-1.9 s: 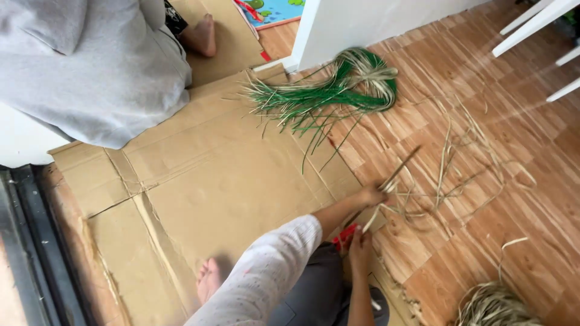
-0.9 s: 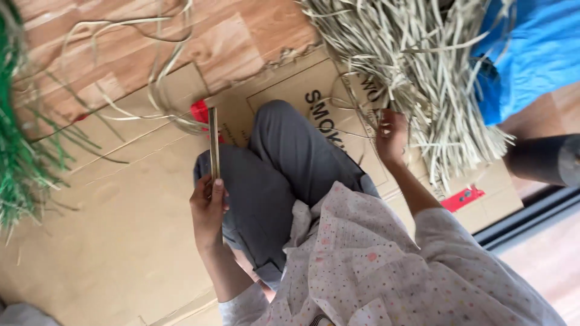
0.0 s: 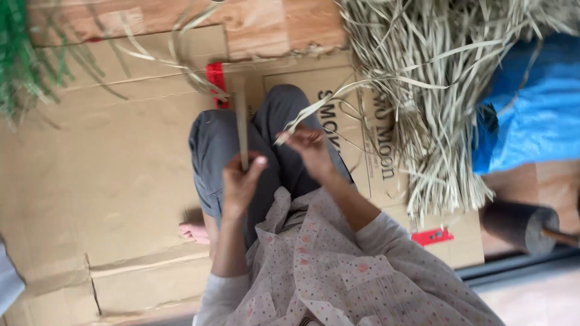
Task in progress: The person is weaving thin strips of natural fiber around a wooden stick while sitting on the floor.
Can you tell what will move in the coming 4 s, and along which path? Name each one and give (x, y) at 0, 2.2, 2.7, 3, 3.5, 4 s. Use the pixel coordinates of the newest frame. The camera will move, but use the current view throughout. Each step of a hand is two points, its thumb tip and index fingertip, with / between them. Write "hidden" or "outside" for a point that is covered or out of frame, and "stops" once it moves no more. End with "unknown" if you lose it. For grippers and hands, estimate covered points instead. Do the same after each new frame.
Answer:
flat bamboo stick: (243, 145) (192, 163) (251, 149) (234, 164) (228, 138) (249, 143)
small bunch of pale fiber strips: (372, 83) (169, 123) (283, 84) (156, 42) (180, 135) (186, 129)
left hand: (262, 160)/(259, 161) (193, 177)/(191, 168) (246, 164)/(252, 158) (227, 162)/(237, 156) (237, 153)/(237, 158) (246, 148)/(260, 169)
right hand: (295, 134)/(300, 143) (239, 124)/(220, 117) (278, 81)/(277, 85) (257, 109)/(240, 102) (255, 144)/(253, 146) (266, 139)/(269, 157)

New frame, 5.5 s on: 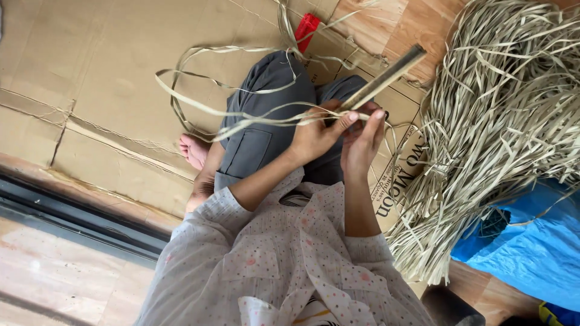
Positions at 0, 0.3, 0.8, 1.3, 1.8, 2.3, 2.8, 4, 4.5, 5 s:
flat bamboo stick: (355, 101) (359, 116) (360, 121) (307, 80) (350, 91) (357, 98) (322, 103) (365, 100) (370, 109) (368, 151)
small bunch of pale fiber strips: (236, 115) (246, 145) (280, 119) (277, 86) (272, 83) (291, 71) (279, 96) (284, 119) (294, 100) (273, 153)
left hand: (361, 118)/(353, 115) (363, 130)/(351, 122) (361, 126)/(350, 131) (308, 98)/(310, 114) (356, 106)/(346, 113) (350, 113)/(336, 139) (325, 116)/(320, 138) (370, 115)/(357, 112) (368, 127)/(365, 114) (377, 164)/(367, 154)
right hand: (380, 112)/(367, 109) (390, 101)/(378, 109) (397, 106)/(395, 82) (379, 60)/(368, 86) (374, 70)/(356, 100) (368, 70)/(361, 99) (400, 55)/(380, 79) (406, 93)/(382, 100) (402, 102)/(361, 98) (441, 107)/(423, 119)

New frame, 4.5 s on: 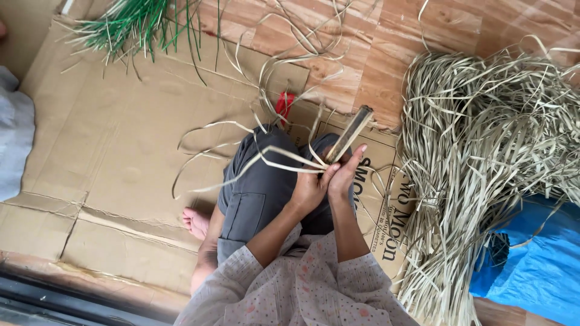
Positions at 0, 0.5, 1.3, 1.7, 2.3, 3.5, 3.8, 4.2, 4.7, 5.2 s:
flat bamboo stick: (335, 152) (342, 187) (342, 168) (344, 183) (337, 180) (340, 155) (345, 156) (349, 158) (356, 169) (316, 146)
small bunch of pale fiber strips: (272, 156) (262, 205) (265, 176) (280, 162) (260, 162) (275, 163) (271, 153) (282, 142) (293, 153) (276, 152)
left hand: (338, 167)/(333, 157) (352, 197)/(342, 190) (348, 186)/(337, 175) (349, 196)/(349, 200) (334, 177)/(328, 205) (343, 170)/(339, 167) (339, 171)/(339, 174) (341, 174)/(337, 188) (343, 184)/(344, 196) (327, 176)/(324, 161)
right hand: (359, 142)/(328, 145) (401, 141)/(389, 153) (354, 154)/(351, 153) (392, 160)/(382, 146) (388, 132)/(391, 136) (363, 147)/(344, 159) (368, 148)/(351, 154) (374, 149)/(358, 160) (400, 148)/(387, 143) (368, 137)/(353, 154)

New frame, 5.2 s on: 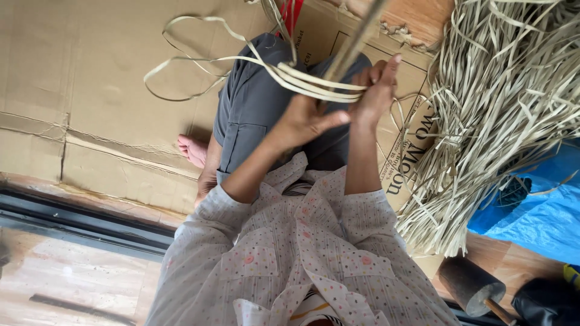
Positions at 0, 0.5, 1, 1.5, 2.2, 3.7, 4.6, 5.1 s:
flat bamboo stick: (333, 72) (349, 73) (348, 82) (341, 95) (315, 95) (341, 102) (348, 86) (349, 88)
small bunch of pale fiber strips: (281, 77) (285, 54) (287, 64) (281, 78) (287, 97) (281, 85) (269, 75) (278, 73)
left hand: (344, 113)/(341, 92) (347, 96)/(333, 108) (337, 102)/(328, 124) (330, 112)/(325, 143) (303, 102)/(296, 138) (336, 122)/(328, 143) (350, 100)/(341, 115) (350, 101)/(343, 121)
right hand: (401, 63)/(377, 86) (336, 79)/(360, 65) (362, 61)/(346, 83) (399, 60)/(375, 83) (401, 67)/(378, 90) (384, 56)/(363, 80) (377, 63)/(357, 95) (359, 80)/(357, 88)

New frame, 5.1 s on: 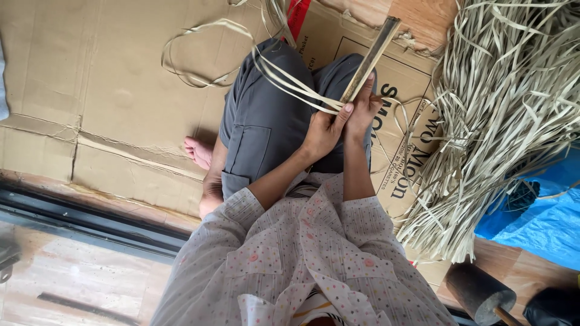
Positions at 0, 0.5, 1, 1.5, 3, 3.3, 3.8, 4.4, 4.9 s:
flat bamboo stick: (350, 93) (352, 104) (361, 118) (352, 116) (333, 75) (354, 87) (349, 97) (324, 86) (350, 88)
small bunch of pale fiber strips: (281, 80) (287, 83) (299, 94) (304, 107) (293, 85) (294, 88) (298, 95) (299, 94) (294, 90)
left hand: (351, 106)/(345, 126) (349, 119)/(332, 144) (351, 132)/(337, 160) (344, 128)/(334, 165) (335, 101)/(330, 117) (353, 109)/(344, 123) (341, 109)/(334, 146) (314, 95)/(306, 130) (348, 106)/(351, 115)
right hand: (361, 85)/(359, 93) (375, 81)/(368, 93) (403, 79)/(388, 95) (415, 80)/(393, 101) (339, 92)/(331, 111) (359, 87)/(353, 112) (366, 78)/(360, 113) (391, 82)/(378, 111) (361, 85)/(356, 115)

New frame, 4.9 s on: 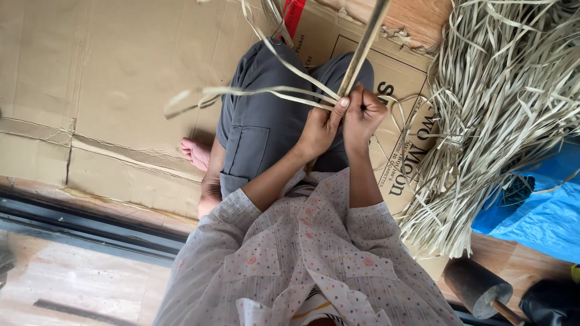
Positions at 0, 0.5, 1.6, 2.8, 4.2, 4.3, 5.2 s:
flat bamboo stick: (346, 86) (349, 92) (311, 90) (313, 107) (300, 87) (288, 83) (227, 85)
small bunch of pale fiber strips: (290, 89) (295, 88) (315, 100) (271, 69) (287, 92) (291, 91) (310, 87)
left hand: (345, 104)/(347, 113) (340, 104)/(336, 135) (302, 89)/(300, 121) (317, 95)/(321, 118) (294, 92)/(293, 125) (285, 88)/(282, 120) (228, 66)/(229, 96)
right hand: (357, 83)/(353, 113) (382, 83)/(371, 114) (419, 94)/(406, 118) (337, 64)/(335, 87) (376, 81)/(365, 108) (385, 85)/(373, 110) (413, 101)/(402, 121)

